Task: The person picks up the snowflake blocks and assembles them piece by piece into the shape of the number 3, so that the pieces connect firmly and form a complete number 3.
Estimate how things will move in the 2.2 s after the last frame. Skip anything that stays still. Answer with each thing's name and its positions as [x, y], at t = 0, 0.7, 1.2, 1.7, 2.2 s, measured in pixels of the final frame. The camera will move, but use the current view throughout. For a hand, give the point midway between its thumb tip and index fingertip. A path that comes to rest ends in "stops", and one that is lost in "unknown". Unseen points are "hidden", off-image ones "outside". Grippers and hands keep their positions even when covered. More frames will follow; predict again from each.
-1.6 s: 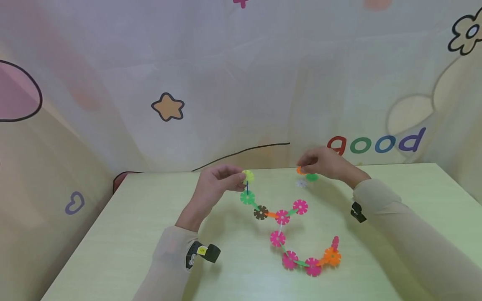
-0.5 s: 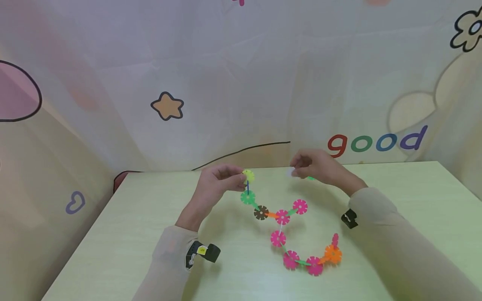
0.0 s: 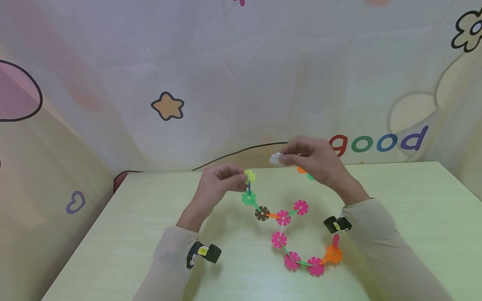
multicolored snowflake block chain: [283, 218] [288, 221] [288, 224] [289, 229] [294, 227]
white snowflake block: [276, 159] [263, 169] [261, 171] stops
right hand: [280, 158] [268, 168] [265, 171] [264, 174] [263, 174]

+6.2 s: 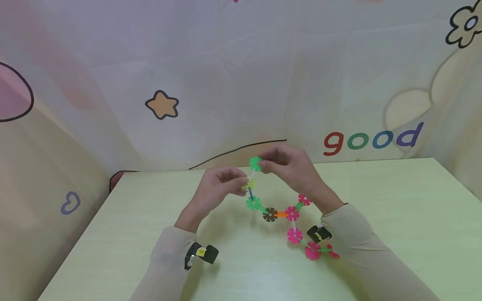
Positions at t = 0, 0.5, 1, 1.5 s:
multicolored snowflake block chain: [292, 214] [291, 215] [299, 211] [299, 205]
green snowflake block: [255, 164] [254, 166] [252, 168] [250, 173]

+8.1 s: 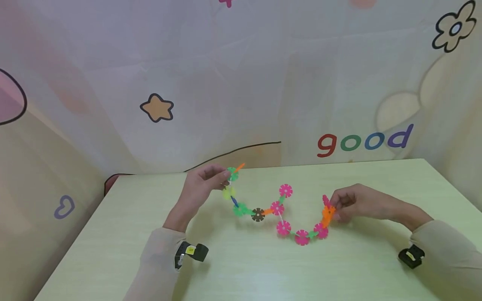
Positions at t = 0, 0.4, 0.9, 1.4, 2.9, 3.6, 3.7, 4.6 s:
multicolored snowflake block chain: [277, 208] [278, 200] [275, 194] [277, 197] [277, 202] stops
white snowflake block: [230, 183] [229, 184] hidden hidden [231, 204] [232, 198] [233, 196] [249, 177]
green snowflake block: [232, 174] [231, 174] [226, 181] [225, 193] [230, 211] [230, 205] [230, 203] [243, 181]
orange snowflake block: [240, 167] [238, 169] [233, 177] [230, 192] [234, 219] [229, 211] [228, 208] [239, 185]
left hand: [233, 172] [232, 172] [228, 180] [228, 190] [229, 204] [233, 209] [232, 207] [240, 184]
right hand: [329, 210] [331, 197] [328, 186] [329, 194] [315, 187] [299, 189] [301, 192] [300, 214]

